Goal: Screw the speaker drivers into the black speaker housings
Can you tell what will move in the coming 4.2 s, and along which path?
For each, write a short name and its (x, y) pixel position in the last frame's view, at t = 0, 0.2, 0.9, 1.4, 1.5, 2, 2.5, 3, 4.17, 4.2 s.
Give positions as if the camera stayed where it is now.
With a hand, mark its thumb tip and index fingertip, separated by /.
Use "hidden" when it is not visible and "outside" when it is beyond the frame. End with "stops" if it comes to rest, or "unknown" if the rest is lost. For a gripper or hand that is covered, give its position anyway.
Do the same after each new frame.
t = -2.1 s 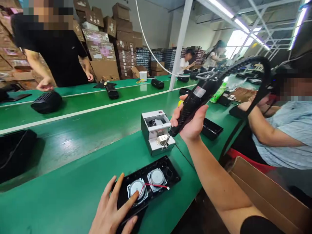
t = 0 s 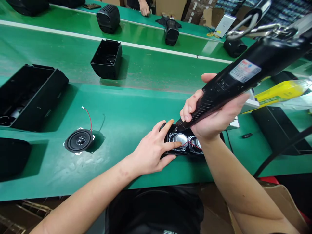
black electric screwdriver: (234, 79) (229, 81) (213, 94) hidden hidden outside outside outside outside outside
black speaker housing with two silver drivers: (191, 144) (191, 145) (193, 143) (188, 143) (183, 141) (180, 137) (184, 136) (178, 137) stops
left hand: (173, 156)/(182, 144) (173, 156)/(182, 144) (173, 155)/(181, 144) (165, 151)/(174, 142) (160, 150)/(168, 139) (191, 161)/(200, 140) (193, 142)/(192, 146) (189, 151)/(191, 140) (184, 153)/(188, 141) (184, 153)/(188, 141)
right hand: (267, 85)/(203, 77) (268, 89)/(199, 81) (229, 106)/(185, 97) unknown

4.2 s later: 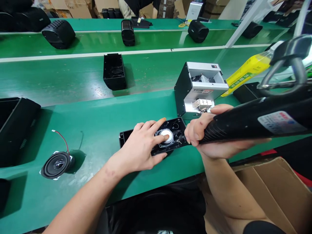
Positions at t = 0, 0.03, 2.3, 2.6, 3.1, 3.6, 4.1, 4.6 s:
black electric screwdriver: (256, 120) (254, 122) outside outside (311, 46) (296, 116) (205, 125) (187, 128)
left hand: (164, 154)/(167, 140) (164, 154)/(167, 140) (154, 153)/(166, 138) (163, 148)/(166, 145) (148, 136)/(159, 137) (160, 157)/(164, 138) (157, 158)/(163, 139) (157, 157)/(162, 140)

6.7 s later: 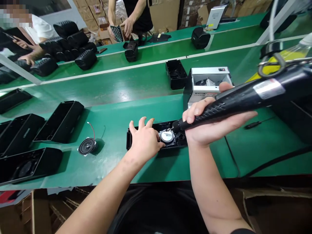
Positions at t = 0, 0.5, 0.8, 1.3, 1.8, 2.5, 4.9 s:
black electric screwdriver: (241, 99) (240, 101) (235, 101) (264, 94) (223, 100) (208, 102) (161, 119)
left hand: (163, 144)/(158, 143) (156, 141)/(157, 145) (156, 141)/(158, 144) (155, 138)/(157, 139) (155, 139)/(155, 141) (155, 140)/(156, 142) (160, 137)/(169, 135)
right hand: (279, 106)/(221, 83) (276, 106)/(220, 85) (262, 103)/(217, 86) outside/(243, 79) (291, 98)/(222, 71) (253, 92)/(212, 73) (165, 114)/(158, 99)

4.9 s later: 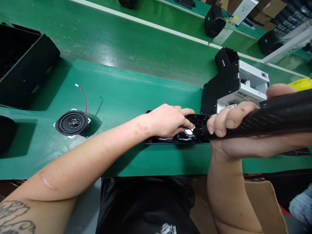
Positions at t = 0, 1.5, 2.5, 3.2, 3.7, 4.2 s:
black electric screwdriver: (266, 118) (283, 142) outside outside outside hidden
black speaker housing with two silver drivers: (178, 129) (179, 130) (181, 130) (188, 130) stops
left hand: (185, 130)/(193, 130) (186, 132)/(192, 132) (164, 146)/(173, 125) (171, 139)/(180, 128) (172, 142)/(180, 129) (175, 145)/(180, 129)
right hand: outside/(263, 86) (297, 156)/(255, 122) unknown

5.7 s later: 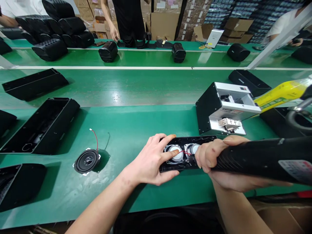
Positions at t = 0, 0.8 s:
black electric screwdriver: (263, 161) outside

